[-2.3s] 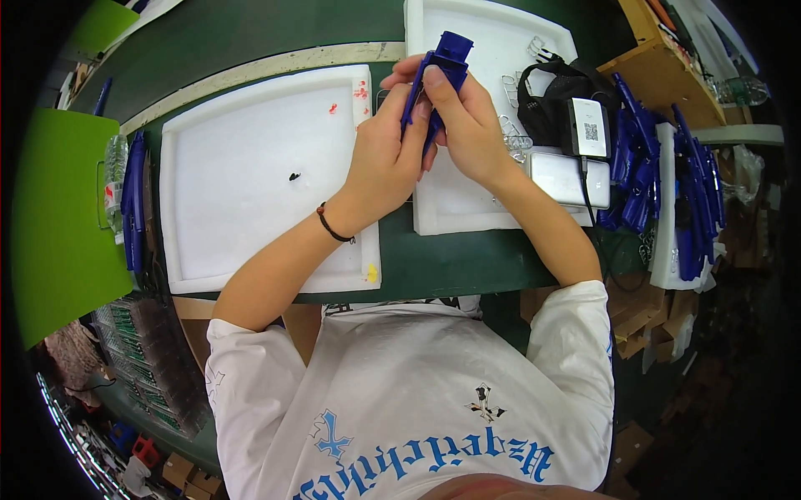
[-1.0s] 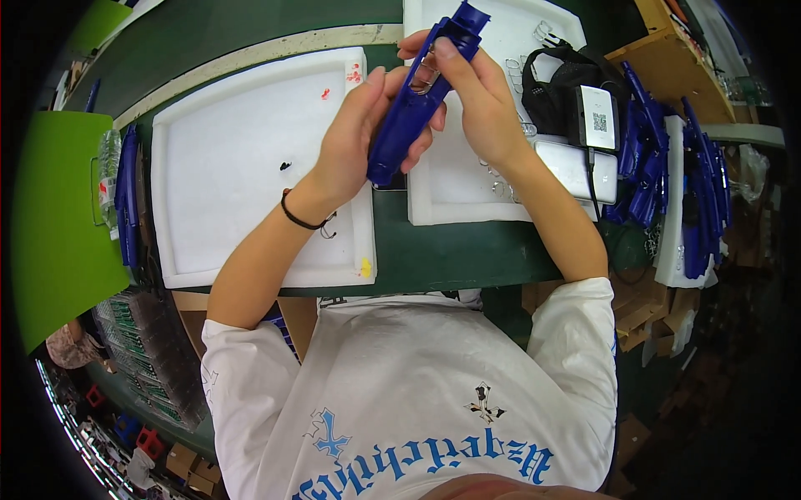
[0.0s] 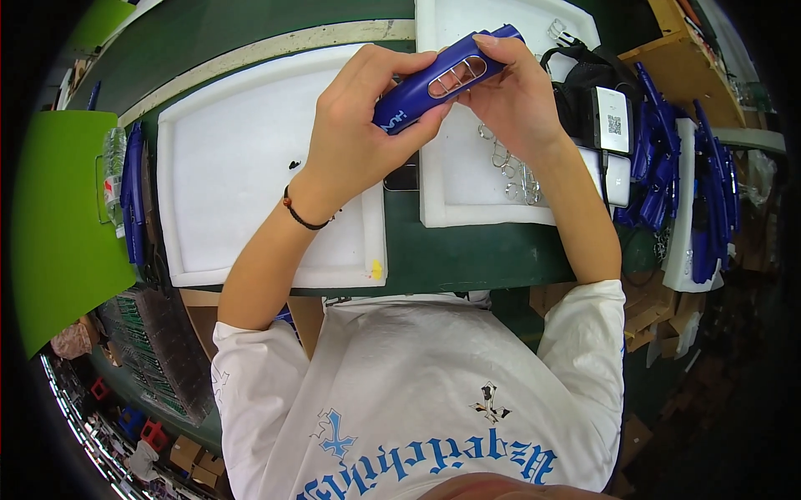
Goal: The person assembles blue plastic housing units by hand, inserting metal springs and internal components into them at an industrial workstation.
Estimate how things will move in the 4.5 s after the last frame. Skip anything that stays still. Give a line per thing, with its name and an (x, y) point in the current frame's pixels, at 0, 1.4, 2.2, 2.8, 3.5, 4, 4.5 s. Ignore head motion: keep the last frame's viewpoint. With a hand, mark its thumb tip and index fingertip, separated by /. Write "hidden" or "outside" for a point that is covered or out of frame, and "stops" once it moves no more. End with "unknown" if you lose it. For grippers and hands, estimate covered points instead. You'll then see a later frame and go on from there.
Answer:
blue plastic housing: hidden hidden hidden hidden hidden (160, 357) (401, 62)
oval metal insert: (457, 77) (435, 65) hidden hidden hidden hidden hidden
oval metal insert: hidden hidden hidden hidden (532, 97) (483, 10) (438, 40)
left hand: (440, 109)/(429, 62) (456, 143)/(432, 66) (438, 109)/(437, 73) (250, 318)/(252, 313) (298, 306)/(291, 326) (167, 347)/(161, 344) (401, 77)/(411, 47)
right hand: (492, 36)/(456, 54) (440, 69)/(435, 54) (649, 55)/(659, 54) (531, 91)/(525, 61) (538, 98)/(547, 82) (500, 42)/(485, 2) (467, 24)/outside

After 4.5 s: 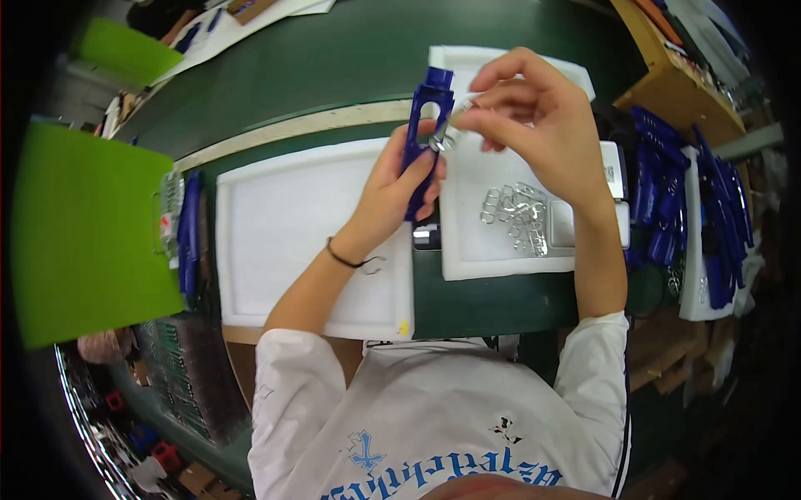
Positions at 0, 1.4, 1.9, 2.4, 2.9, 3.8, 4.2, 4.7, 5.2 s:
blue plastic housing: (427, 140) (438, 142) (436, 142) (425, 151) (447, 146) (448, 157) (448, 170) (440, 132) (453, 150)
oval metal insert: (447, 130) (435, 124) (430, 133) (414, 133) (424, 135) (442, 139) (445, 154) (436, 127) (454, 148)
left hand: (427, 153)/(435, 126) (428, 166)/(436, 139) (429, 168)/(438, 143) (418, 148)/(430, 155) (433, 159)/(442, 154) (441, 147)/(455, 167) (390, 151)/(467, 174) (446, 167)/(422, 131) (450, 183)/(424, 134)
right hand: (466, 117)/(471, 91) (454, 124)/(446, 104) (441, 125)/(444, 115) (434, 133)/(420, 115) (428, 128)/(412, 110) (479, 118)/(411, 124) (483, 117)/(407, 128) (487, 109)/(434, 128) (455, 110)/(448, 146)

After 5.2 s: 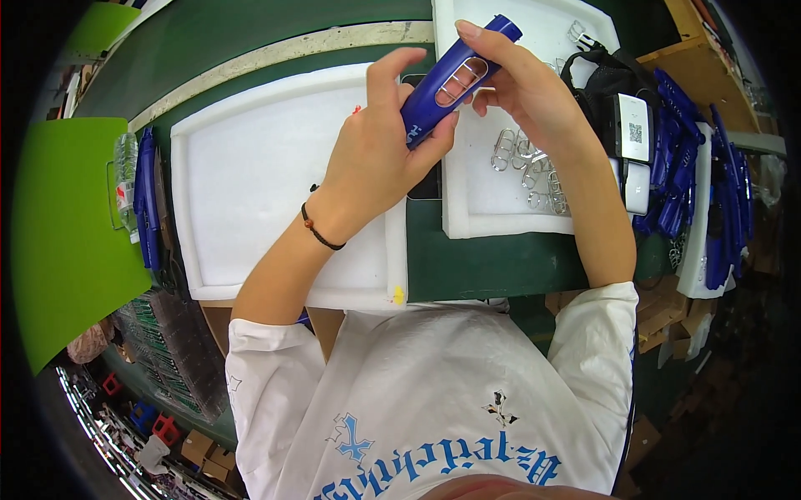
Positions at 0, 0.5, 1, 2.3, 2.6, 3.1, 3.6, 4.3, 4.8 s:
blue plastic housing: (452, 84) (458, 85) outside (226, 24) stops
oval metal insert: hidden hidden hidden (540, 112) hidden hidden hidden (528, 118) (525, 129)
left hand: (452, 125)/(420, 62) (442, 112)/(407, 54) outside (305, 337)/(314, 369) (307, 309)/(306, 348) (297, 264)/(289, 296) (308, 271)/(288, 284) (316, 283)/(305, 285) (225, 360)/(208, 332)
right hand: (469, 32)/(451, 78) (482, 31)/(443, 49) (507, 160)/(504, 128) (542, 133)/(538, 108) (560, 110)/(556, 96) (528, 140)/(527, 131) (536, 138)/(536, 121) (521, 136)/(522, 115) (531, 149)/(530, 123)

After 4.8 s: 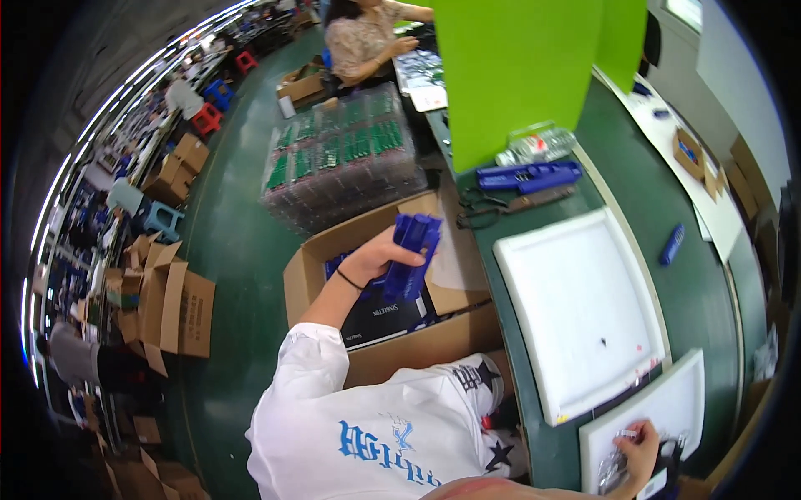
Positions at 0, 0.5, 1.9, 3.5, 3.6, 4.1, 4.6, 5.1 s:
blue plastic housing: (411, 255) (599, 277) (651, 341) (656, 370) (656, 370) (660, 369) (661, 368) (666, 379)
blue plastic housing: hidden (602, 304) hidden (625, 324) stops
blue plastic housing: hidden (586, 279) (600, 259) stops
oval metal insert: (627, 435) (624, 427) (663, 375) (668, 373) (668, 372) (669, 372) (663, 366) hidden
left hand: (418, 267)/(433, 243) (624, 302)/(606, 268) (668, 332)/(669, 323) (646, 378)/(663, 368) (646, 378)/(662, 369) (651, 376)/(664, 370) (657, 368)/(655, 370) (661, 378)/(658, 380)
right hand: (616, 444)/(631, 436) (612, 435)/(625, 426) (665, 383)/(671, 372) (674, 378)/(677, 378) (672, 377)/(677, 376) (674, 378)/(680, 377) (661, 381)/(670, 377) (683, 376)/(685, 363)

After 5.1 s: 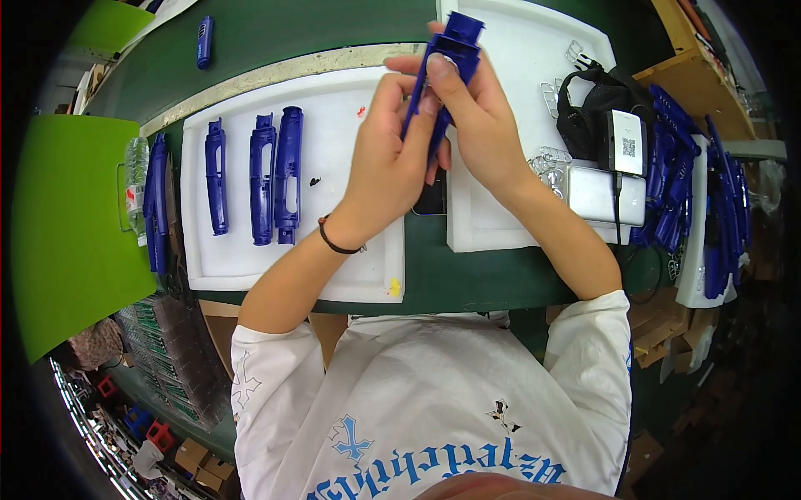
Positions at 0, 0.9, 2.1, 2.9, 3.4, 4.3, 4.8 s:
blue plastic housing: (438, 87) (448, 91) (434, 102) (437, 112) (438, 103) (617, 68) (661, 97)
oval metal insert: hidden hidden (439, 74) (440, 91) (444, 94) (628, 56) hidden
left hand: (431, 97)/(437, 98) (440, 102)/(458, 119) (432, 86)/(456, 118) (376, 70)/(469, 127) (402, 84)/(454, 125) (337, 89)/(319, 68) (306, 149)/(290, 103)
right hand: (443, 58)/(436, 38) (451, 63)/(414, 70) (485, 73)/(409, 71) (440, 66)/(434, 66) (466, 38)/(451, 95) (659, 30)/(648, 31) (656, 92)/(674, 99)

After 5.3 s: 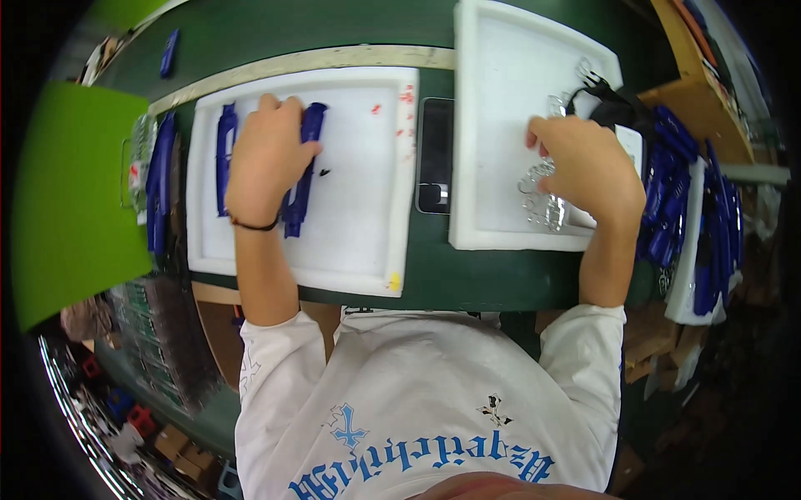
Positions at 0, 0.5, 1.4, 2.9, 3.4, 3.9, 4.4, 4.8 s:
blue plastic housing: (303, 169) (301, 91) (341, 150) (395, 78) (389, 85) (417, 77) (422, 68) (404, 103)
oval metal insert: hidden (538, 285) (538, 285) (409, 68) (405, 67) (410, 61) (415, 55) (419, 81)
left hand: (306, 141)/(294, 117) (290, 58)/(268, 32) (325, 114)/(317, 104) (417, 117)/(426, 80) (399, 90)/(418, 98) (413, 91)/(425, 88) (418, 80)/(431, 84) (404, 94)/(437, 99)
right hand: (542, 174)/(540, 148) (532, 166)/(535, 157) (514, 346)/(520, 319) (435, 52)/(434, 29) (397, 62)/(413, 41) (424, 52)/(389, 58) (415, 49)/(396, 37) (477, 44)/(366, 60)

